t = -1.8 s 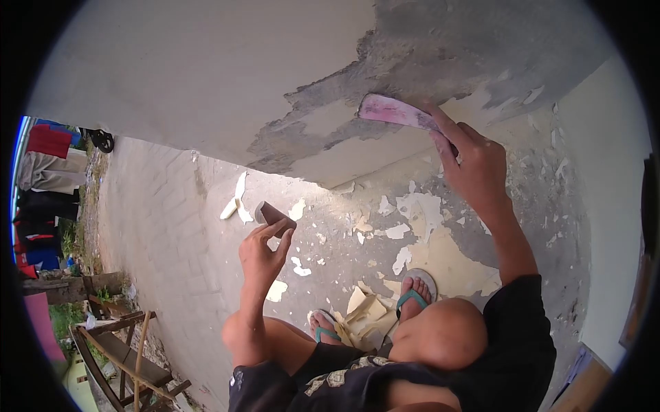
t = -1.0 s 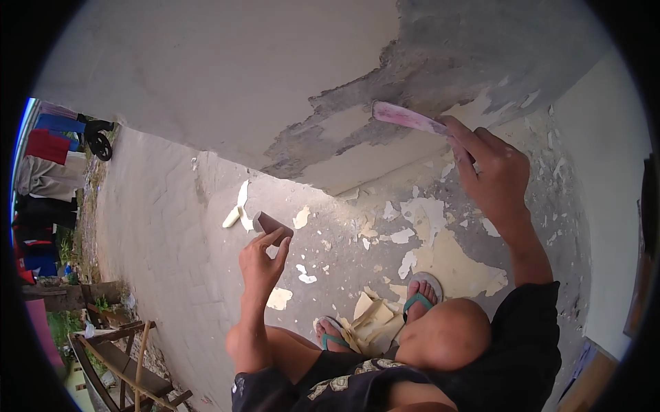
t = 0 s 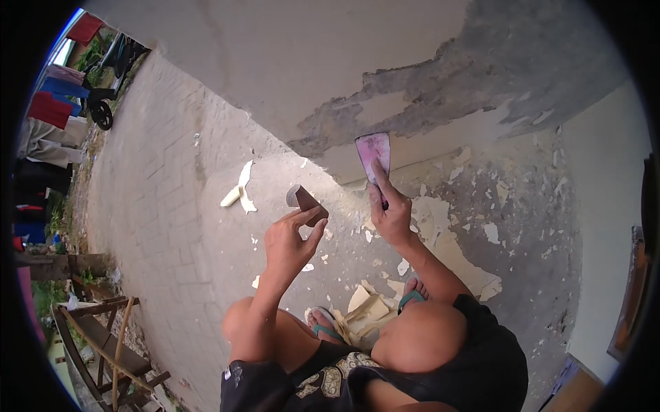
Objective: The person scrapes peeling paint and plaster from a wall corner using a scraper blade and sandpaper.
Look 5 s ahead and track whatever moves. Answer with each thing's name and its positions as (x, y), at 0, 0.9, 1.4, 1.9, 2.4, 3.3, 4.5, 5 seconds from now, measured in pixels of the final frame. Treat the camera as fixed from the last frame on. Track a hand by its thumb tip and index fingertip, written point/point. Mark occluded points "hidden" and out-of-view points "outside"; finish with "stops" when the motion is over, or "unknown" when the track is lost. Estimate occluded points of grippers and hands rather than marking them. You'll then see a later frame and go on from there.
pink-stained scraper with black handle: (376, 167) (378, 164) (375, 154) (391, 173) (367, 172) (331, 163) (342, 162) (342, 160)
curled piece of sandpaper: (306, 203) (297, 211) (298, 206) (279, 196) (263, 158) (265, 145) (267, 147) (268, 150)
left hand: (324, 223)/(317, 209) (316, 231)/(312, 219) (317, 228)/(313, 216) (297, 209)/(292, 198) (267, 164)/(281, 144) (264, 161)/(287, 135) (271, 162)/(290, 138) (272, 167)/(289, 144)
right hand: (368, 186)/(375, 158) (368, 183)/(374, 157) (365, 174)/(370, 148) (381, 184)/(394, 147) (348, 150)/(381, 100) (328, 156)/(348, 127) (334, 165)/(351, 135) (334, 159)/(350, 132)

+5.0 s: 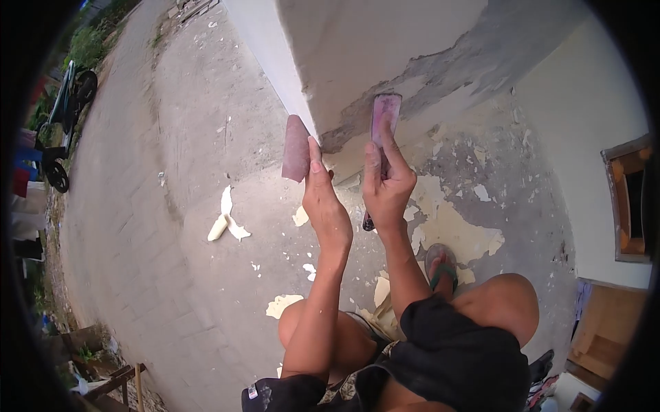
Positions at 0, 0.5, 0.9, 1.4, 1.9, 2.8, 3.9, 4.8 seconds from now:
pink-stained scraper with black handle: (381, 142) (376, 141) (398, 144) (367, 147) (402, 136) (238, 227) (343, 230) (382, 193)
curled piece of sandpaper: (295, 148) (297, 155) (295, 148) (295, 158) (290, 168) (268, 172) (349, 211) (308, 218)
left hand: (312, 161)/(310, 140) (317, 171)/(314, 150) (310, 158)/(311, 139) (299, 170)/(308, 147) (300, 178)/(305, 155) (218, 215)/(248, 180) (320, 218)/(348, 202) (339, 204)/(340, 199)
right hand: (371, 143)/(385, 114) (373, 138)/(388, 107) (397, 140)/(407, 106) (362, 156)/(377, 122) (409, 119)/(420, 93) (260, 230)/(259, 159) (387, 199)/(386, 173) (423, 200)/(401, 181)

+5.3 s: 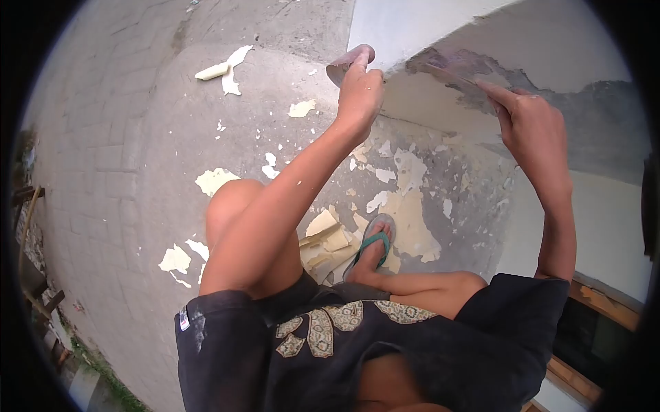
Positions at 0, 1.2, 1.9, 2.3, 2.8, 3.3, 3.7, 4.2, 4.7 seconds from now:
pink-stained scraper with black handle: (469, 84) (451, 78) (452, 81) (448, 81) (441, 86) (448, 124) (475, 117) (464, 86) (463, 84)
curled piece of sandpaper: (349, 64) (353, 58) (363, 61) (361, 58) (362, 55) (390, 53) (381, 56) (337, 28) (346, 29)
left hand: (381, 70)/(368, 51) (379, 48)/(375, 51) (390, 49)/(383, 52) (387, 38)/(389, 51) (392, 39)/(390, 51) (402, 105)/(412, 58) (399, 109)/(405, 57) (376, 62)/(361, 20) (384, 65)/(368, 25)
right hand: (504, 103)/(488, 83) (482, 98)/(469, 81) (483, 98)/(467, 81) (484, 94)/(472, 81) (472, 104)/(461, 92) (487, 143)/(479, 133) (535, 202)/(491, 167) (506, 125)/(494, 132) (503, 128)/(494, 133)

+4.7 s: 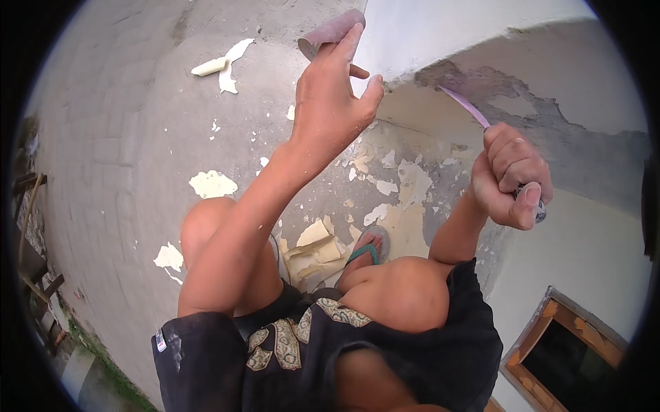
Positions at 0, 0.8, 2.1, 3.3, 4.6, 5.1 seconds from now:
pink-stained scraper with black handle: (476, 113) (496, 131) (486, 121) (463, 110) (477, 115) (452, 106)
left hand: (378, 78)/(360, 26) (378, 78)/(362, 26) (372, 79)/(358, 27) (370, 70)/(354, 20) (367, 75)/(359, 27) (358, 74)/(357, 29)
right hand: (520, 184)/(508, 183) (539, 237)/(516, 214) (525, 220)/(506, 207) (481, 168)/(474, 177) (520, 193)/(504, 197) (495, 205)/(477, 199)

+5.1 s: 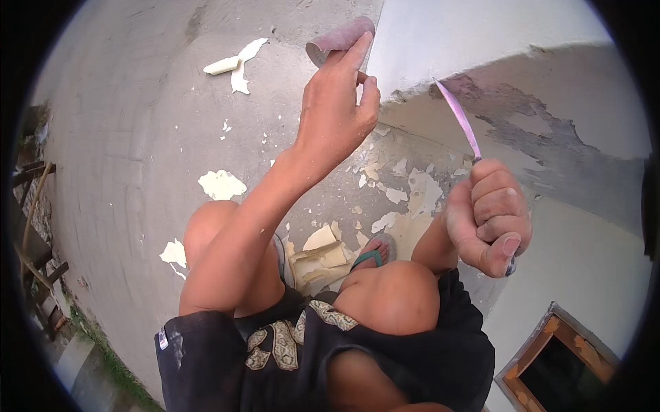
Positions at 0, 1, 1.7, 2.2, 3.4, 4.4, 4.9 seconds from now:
pink-stained scraper with black handle: (466, 129) (485, 137) (411, 180) (464, 126) (444, 133) (450, 129) (444, 124)
curled piece of sandpaper: (340, 40) (359, 47) (391, 67) (346, 45) (354, 53) (356, 55) (366, 57)
left hand: (371, 86)/(371, 39) (405, 96)/(384, 46) (417, 150)/(408, 72) (400, 84)/(364, 37) (397, 90)/(370, 42) (396, 98)/(372, 50) (403, 100)/(380, 53)
right hand: (502, 237)/(485, 226) (542, 215)/(510, 217) (406, 224)/(417, 186) (441, 156)/(466, 137) (424, 162)/(444, 138) (428, 155)/(453, 133) (420, 155)/(446, 132)

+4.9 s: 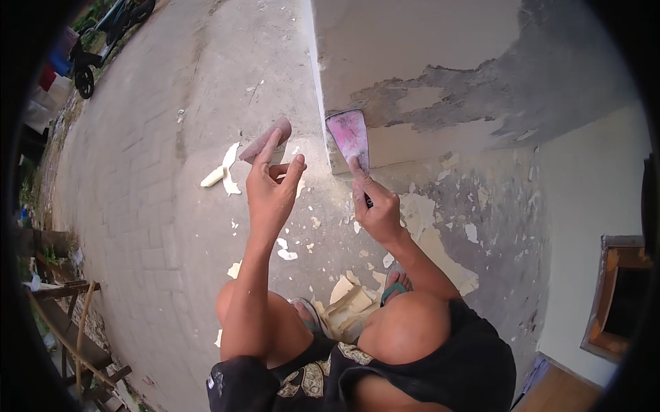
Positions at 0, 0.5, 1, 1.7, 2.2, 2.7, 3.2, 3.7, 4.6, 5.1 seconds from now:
pink-stained scraper with black handle: (354, 150) (383, 131) (406, 116) (410, 127) (437, 104) (290, 178) (287, 172) hidden hidden hidden
curled piece of sandpaper: (265, 142) (270, 140) (281, 143) (280, 142) (283, 142) (306, 136) (226, 123) (260, 141) (240, 143) (236, 146)
left hand: (300, 155)/(278, 132) (288, 148)/(278, 129) (310, 163)/(291, 138) (310, 158)/(291, 132) (313, 165)/(295, 139) (290, 161)/(307, 146) (242, 175)/(248, 126) (325, 172)/(266, 128) (286, 152)/(249, 127) (282, 150)/(246, 128)
right hand: (354, 184)/(353, 157) (377, 163)/(383, 137) (399, 164)/(410, 131) (406, 168)/(412, 138) (426, 156)/(437, 123) (317, 219)/(330, 148) (399, 138)/(365, 137) unknown

